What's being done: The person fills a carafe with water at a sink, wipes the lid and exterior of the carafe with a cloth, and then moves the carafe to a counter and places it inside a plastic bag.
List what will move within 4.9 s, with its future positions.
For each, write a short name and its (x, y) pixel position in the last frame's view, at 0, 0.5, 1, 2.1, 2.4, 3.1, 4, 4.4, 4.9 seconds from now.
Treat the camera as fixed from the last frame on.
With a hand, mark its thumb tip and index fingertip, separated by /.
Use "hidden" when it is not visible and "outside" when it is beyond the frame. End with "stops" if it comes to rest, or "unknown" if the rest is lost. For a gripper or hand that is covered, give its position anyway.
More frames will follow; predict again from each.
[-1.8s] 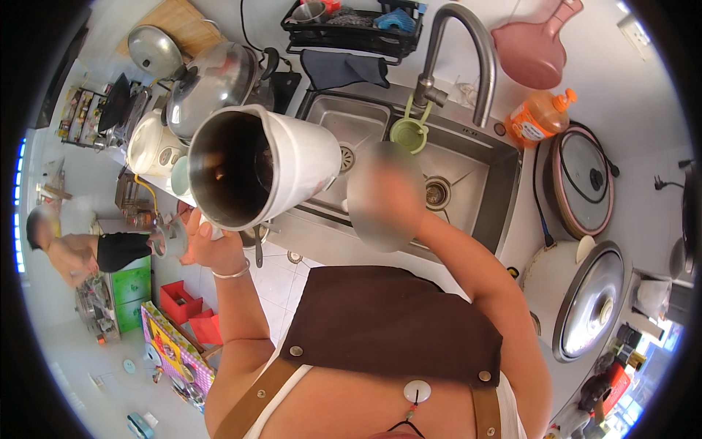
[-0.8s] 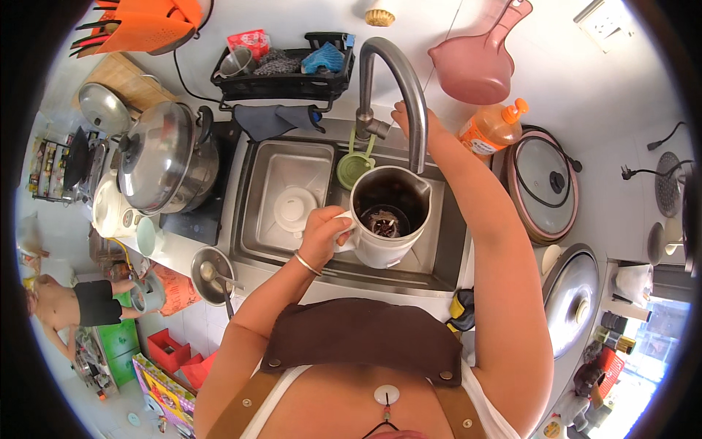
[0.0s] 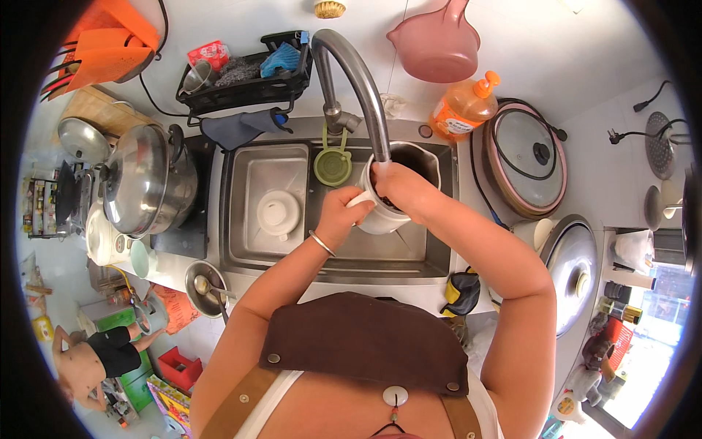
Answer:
white carafe with steel interior: (395, 192) (389, 198) (388, 203) (371, 214) (385, 204) (355, 222) (313, 250) (283, 314) (264, 313)
left hand: (369, 203)/(369, 208) (369, 207)/(366, 212) (364, 215)/(365, 219) (337, 234)/(340, 237) (356, 229)/(353, 227) (393, 244)/(376, 232) (332, 266)/(318, 254) (259, 355)/(253, 333) (258, 355)/(255, 343)
right hand: (376, 188)/(368, 187) (372, 201)/(378, 207) (373, 215)/(385, 219) (358, 117)/(355, 109) (428, 154)/(420, 149) (406, 218)/(398, 206) (414, 207)/(409, 205) (347, 197)/(344, 187) (290, 217)/(269, 194)

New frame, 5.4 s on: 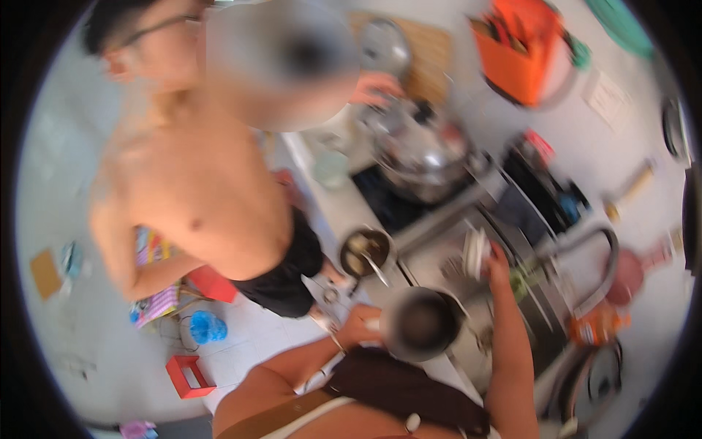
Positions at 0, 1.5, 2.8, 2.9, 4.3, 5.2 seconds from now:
white carafe with steel interior: (421, 324) (469, 247) stops
white round carafe lid: (476, 254) (520, 379) (506, 364) (503, 359) (449, 289) (441, 290)
left hand: (385, 338)/(385, 324) (448, 250)/(448, 253) (475, 362)/(479, 361) (478, 355)/(479, 362) (367, 255)/(369, 257) (411, 283)/(410, 282)
right hand: (485, 257)/(486, 244) (521, 393)/(529, 370) (494, 385)/(507, 366) (493, 382)/(505, 362) (438, 309)/(455, 299) (461, 359)/(462, 358)

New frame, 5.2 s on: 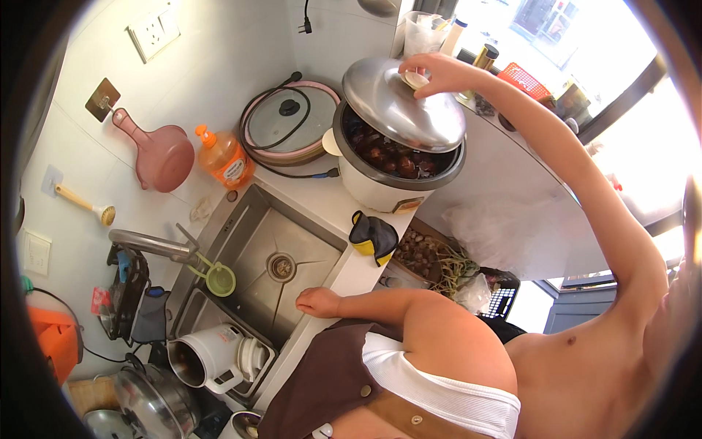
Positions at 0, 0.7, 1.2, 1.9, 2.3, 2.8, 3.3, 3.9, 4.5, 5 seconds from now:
small steel bowl: (246, 426) (246, 426) (246, 426) (246, 426) (258, 432) (264, 428) (264, 403) (256, 351) (259, 338) (264, 422)
steel ladle: (258, 426) (258, 426) (258, 426) (258, 426) (258, 426) (267, 413) (261, 395) (257, 348) (262, 326) (238, 422)
black-handled spoon: (278, 430) (278, 430) (278, 430) (278, 430) (278, 430) (287, 419) (293, 398) (289, 365) (285, 363) (291, 427)
left hand: (262, 381)/(266, 376) (267, 411)/(269, 406) outside outside (280, 431)/(284, 431) (285, 425)/(288, 427) (284, 407)/(286, 408) (271, 365)/(273, 367) (263, 356)/(265, 361) (286, 435)/(290, 438)
right hand: (303, 309)/(303, 307) (305, 308)/(306, 306) (299, 299)/(297, 297) (256, 345)/(244, 344) (267, 361)/(258, 364) (280, 387)/(260, 387) (256, 375)/(251, 375) (278, 307)/(273, 308) (291, 307)/(284, 305) (283, 346)/(272, 343)

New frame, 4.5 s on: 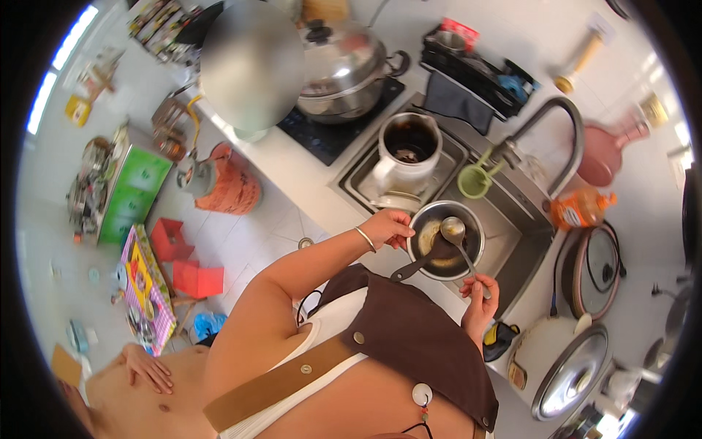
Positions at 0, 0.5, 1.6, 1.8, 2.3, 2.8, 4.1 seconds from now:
white round carafe lid: (396, 202) (396, 202) (395, 205) (400, 209) (475, 205) (517, 212) (512, 199)
small steel bowl: (445, 240) (320, 206) (300, 180) stops
steel ladle: (463, 250) (312, 169) stops
black-handled spoon: (417, 264) (315, 238) (307, 205) stops
left hand: (414, 231)/(407, 232) (294, 222)/(291, 226) (384, 245)/(381, 250) (400, 233)/(400, 242) (464, 212)/(474, 213) (505, 221)/(507, 210) (515, 221)/(503, 189)
right hand: (477, 283)/(478, 274) (423, 256)/(423, 240) (413, 211)/(412, 191) (422, 216)/(421, 196) (479, 244)/(488, 220) (525, 149)/(523, 153) (524, 202)/(527, 194)

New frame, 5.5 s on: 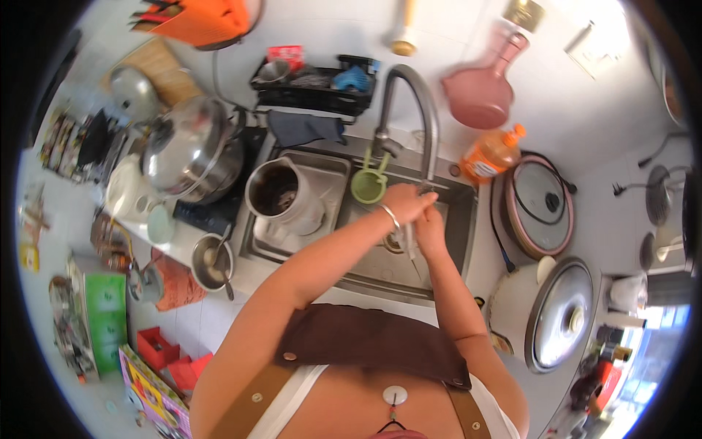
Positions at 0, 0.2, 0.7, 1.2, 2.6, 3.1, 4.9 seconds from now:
white round carafe lid: (408, 233) (400, 228) (402, 213) (399, 212) (374, 231) (334, 227) (281, 186)
left hand: (435, 199)/(412, 206) (414, 186)/(416, 198) (391, 198)/(407, 213) (405, 231)/(398, 195) (379, 254)/(366, 208) (364, 260)/(356, 198) (277, 198)/(299, 219)
right hand: (415, 205)/(411, 203) (418, 206)/(409, 208) (404, 212)/(406, 214) (413, 199)/(399, 200) (414, 175)/(412, 168) (349, 250)/(337, 215) (293, 188)/(273, 191)

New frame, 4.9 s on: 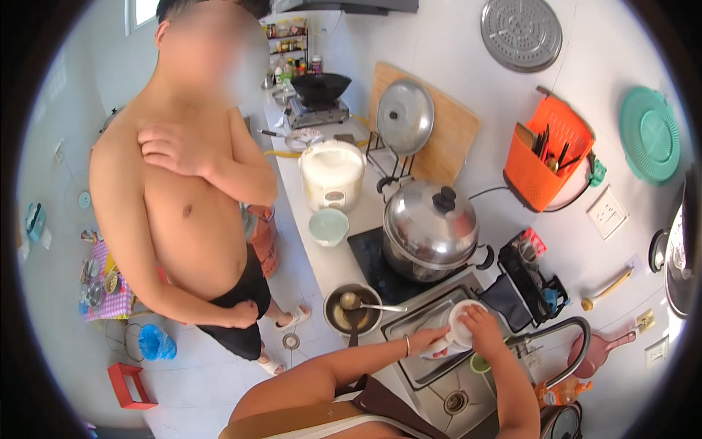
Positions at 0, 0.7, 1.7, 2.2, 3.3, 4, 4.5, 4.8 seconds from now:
white carafe with steel interior: (455, 331) (455, 391) (244, 377) (197, 378) (111, 279) (135, 201) (145, 161) (133, 163)
white round carafe lid: (468, 323) (472, 390) (238, 367) (194, 375) (106, 273) (133, 193) (142, 155) (129, 159)
left hand: (449, 322)/(447, 348) (438, 391)/(421, 410) (206, 380)/(211, 390) (169, 386)/(177, 399) (92, 289)/(102, 298) (122, 206)/(126, 213) (134, 165)/(137, 169) (126, 166)/(129, 169)
right hand: (473, 330)/(462, 321) (484, 400)/(467, 385) (391, 412)/(388, 412) (342, 397)/(340, 401) (174, 300)/(175, 302) (188, 208)/(190, 209) (192, 176)/(196, 178) (173, 146)/(175, 147)

